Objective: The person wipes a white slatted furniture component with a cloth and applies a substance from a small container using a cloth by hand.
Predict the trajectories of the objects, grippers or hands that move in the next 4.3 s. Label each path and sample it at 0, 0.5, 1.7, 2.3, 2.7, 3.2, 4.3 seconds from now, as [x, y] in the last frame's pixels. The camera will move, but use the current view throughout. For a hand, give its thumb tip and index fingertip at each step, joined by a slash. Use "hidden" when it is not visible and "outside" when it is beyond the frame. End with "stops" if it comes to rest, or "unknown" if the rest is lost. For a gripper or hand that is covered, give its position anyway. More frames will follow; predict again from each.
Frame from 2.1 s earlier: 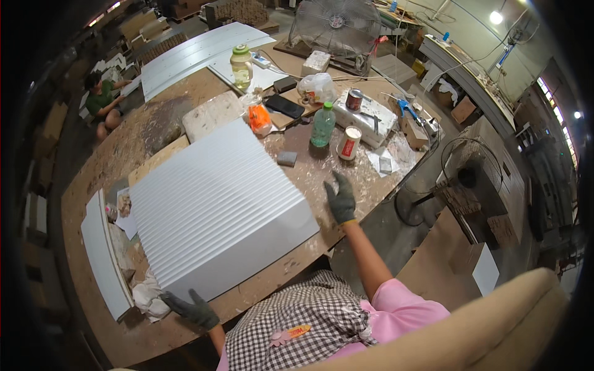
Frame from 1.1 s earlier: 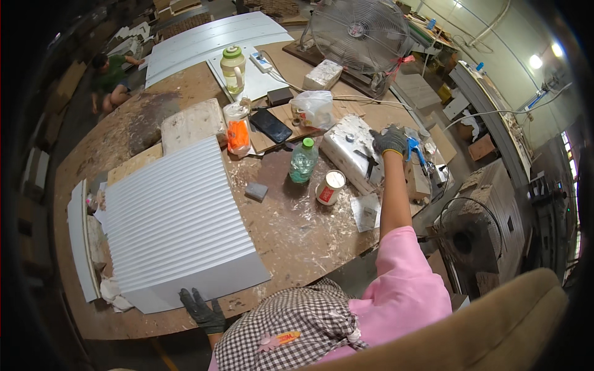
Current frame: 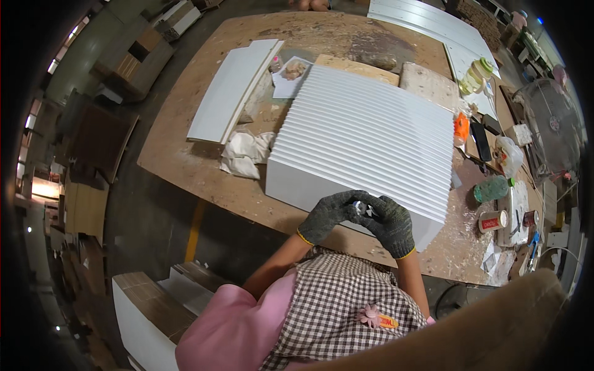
blue bottle cap with white filler: [360, 208] [300, 177] [307, 166] [307, 165] [303, 166] [269, 172] [180, 244]
thin dark scraper blade: hidden [310, 175] [312, 164] [311, 159] [308, 163] [273, 165] [197, 234]
left hand: [359, 207]/[364, 192] [294, 183]/[301, 165] [306, 170]/[307, 155] [305, 171]/[306, 155] [303, 171]/[303, 155] [272, 180]/[270, 160] [188, 249]/[176, 238]
right hand: [357, 219]/[361, 194] [325, 192]/[318, 176] [328, 181]/[315, 163] [331, 178]/[318, 158] [325, 181]/[312, 162] [294, 180]/[279, 166] [213, 232]/[201, 230]

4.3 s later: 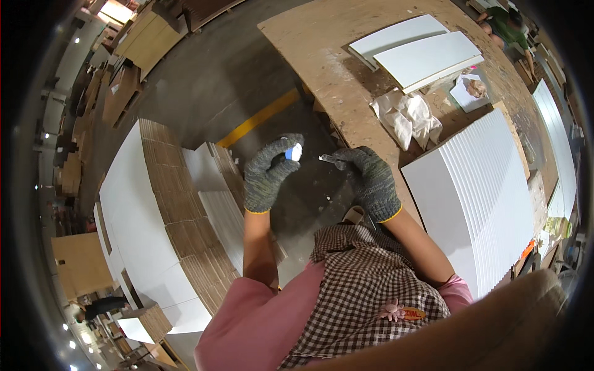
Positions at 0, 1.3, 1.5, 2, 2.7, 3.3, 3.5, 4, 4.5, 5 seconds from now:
blue bottle cap with white filler: [293, 152] [384, 144] [408, 149] [429, 151] [455, 150] stops
thin dark scraper blade: [328, 159] [399, 151] [420, 149] [443, 156] [495, 175] [488, 159] stops
left hand: [299, 165]/[295, 141] [385, 149]/[386, 135] [406, 153]/[407, 139] [429, 154]/[430, 140] [455, 151]/[455, 143] [454, 156]/[455, 146] stops
right hand: [349, 172]/[339, 159] [413, 162]/[406, 154] [428, 165]/[430, 151] [448, 170]/[445, 161] [497, 184]/[501, 180] [496, 165]/[496, 163] stops

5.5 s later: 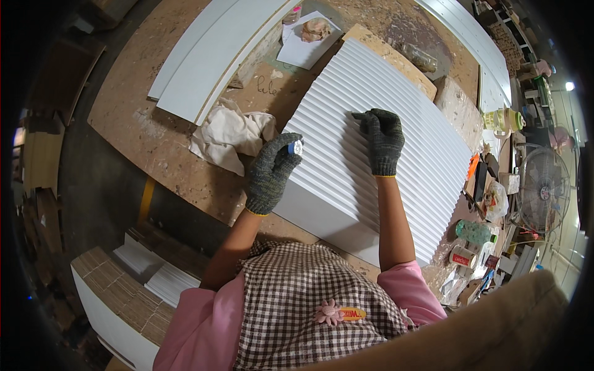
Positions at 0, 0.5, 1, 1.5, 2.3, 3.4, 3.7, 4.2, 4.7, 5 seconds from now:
blue bottle cap with white filler: [295, 147] [295, 148] [295, 149] [309, 158] [299, 143] [341, 196] [329, 214] [389, 254] [439, 264] [451, 250]
thin dark scraper blade: [358, 116] [359, 114] [350, 129] [337, 163] [358, 116] [416, 236] [430, 280] [481, 252] [475, 252] [472, 252]
red-labelled cup of pale powder: [463, 256] [463, 256] [463, 256] [463, 256] [463, 256] [463, 256] [463, 256] [459, 252] [446, 270] [438, 273]
right hand: [370, 116]/[372, 113] [372, 115]/[373, 112] [370, 126]/[368, 125] [358, 157]/[358, 157] [369, 116]/[373, 113] [424, 247]/[422, 240] [426, 287]/[428, 284] [469, 248]/[478, 251] [444, 270]/[461, 262] [458, 263]/[469, 258]

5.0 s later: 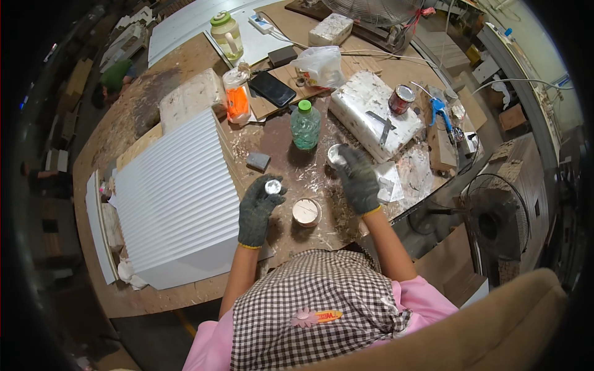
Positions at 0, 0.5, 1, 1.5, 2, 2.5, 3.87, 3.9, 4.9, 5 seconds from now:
blue bottle cap with white filler: [273, 187] [298, 165] [310, 165] [320, 160] [322, 159] [321, 158] [318, 162] stops
thin dark scraper blade: [348, 134] [342, 143] [356, 149] [357, 140] [337, 149] [334, 154] [363, 150] [361, 149] [340, 159] [349, 151]
small paste-covered spoon: [344, 151] [346, 153] [348, 155] [344, 151] [327, 155] hidden [353, 158] [352, 157] [326, 161] [335, 154]
left hand: [278, 196]/[271, 176] [300, 172]/[297, 157] [313, 172]/[309, 159] [322, 167]/[317, 153] [324, 167]/[319, 152] [324, 165]/[319, 151] [319, 168]/[315, 156] stops
right hand: [330, 171]/[339, 149] [345, 158]/[343, 149] [359, 156]/[359, 153] [365, 153]/[365, 148] [344, 169]/[344, 159] [353, 164]/[356, 156] [368, 158]/[369, 157] [368, 157]/[368, 157] [352, 176]/[343, 168] [357, 170]/[354, 162]

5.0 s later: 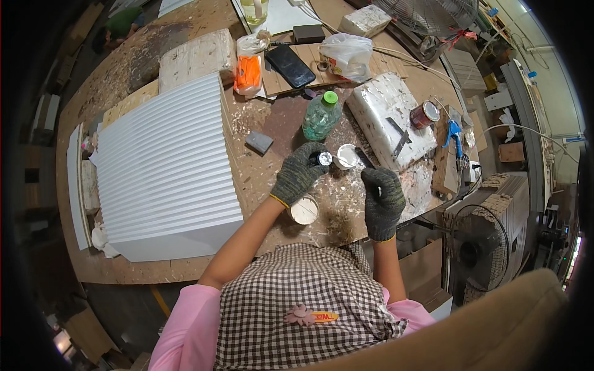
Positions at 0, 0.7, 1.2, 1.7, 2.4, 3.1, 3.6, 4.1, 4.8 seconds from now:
blue bottle cap with white filler: [325, 159] [326, 160] [334, 165] [335, 167] [330, 157] [327, 159] [330, 163] [318, 171] hidden
thin dark scraper blade: [365, 159] [362, 155] [353, 152] [366, 158] [372, 160] [369, 151] [375, 150] [397, 150] [365, 157]
left hand: [326, 166]/[324, 150] [328, 168]/[325, 153] [336, 173]/[336, 160] [336, 174]/[337, 161] [333, 166]/[331, 149] [331, 168]/[329, 155] [333, 171]/[331, 157] [314, 174]/[318, 164] [353, 174]/[356, 144]
right hand: [368, 180]/[368, 172] [363, 172]/[365, 165] [356, 167]/[356, 161] [365, 166]/[368, 163] [372, 179]/[376, 175] [376, 161]/[375, 149] [383, 164]/[385, 150] [389, 170]/[391, 160] [365, 172]/[368, 166]

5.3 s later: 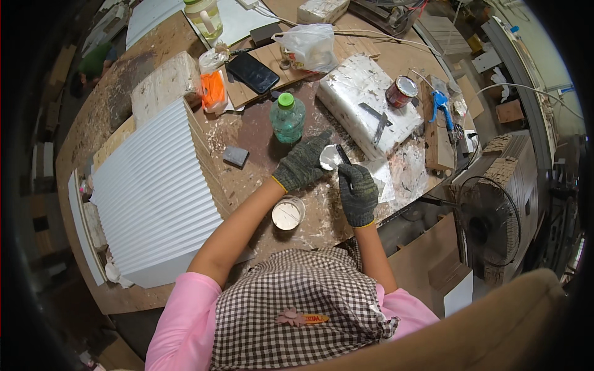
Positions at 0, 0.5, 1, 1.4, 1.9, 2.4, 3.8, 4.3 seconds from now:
thin dark scraper blade: [343, 155] [348, 155] [356, 161] [355, 153] [393, 127] [380, 122] stops
left hand: [331, 169]/[330, 137] [330, 167]/[329, 133] [330, 163]/[319, 125] [327, 165]/[322, 129] [327, 168]/[323, 131] [326, 167]/[328, 133] [333, 167]/[329, 132] [299, 168]/[300, 146]
right hand: [342, 174]/[343, 166] [347, 170]/[349, 165] [357, 172]/[359, 169] [357, 171]/[359, 165] [397, 140]/[398, 134] [333, 171]/[341, 165] [363, 173]/[361, 170] [358, 172]/[357, 166]

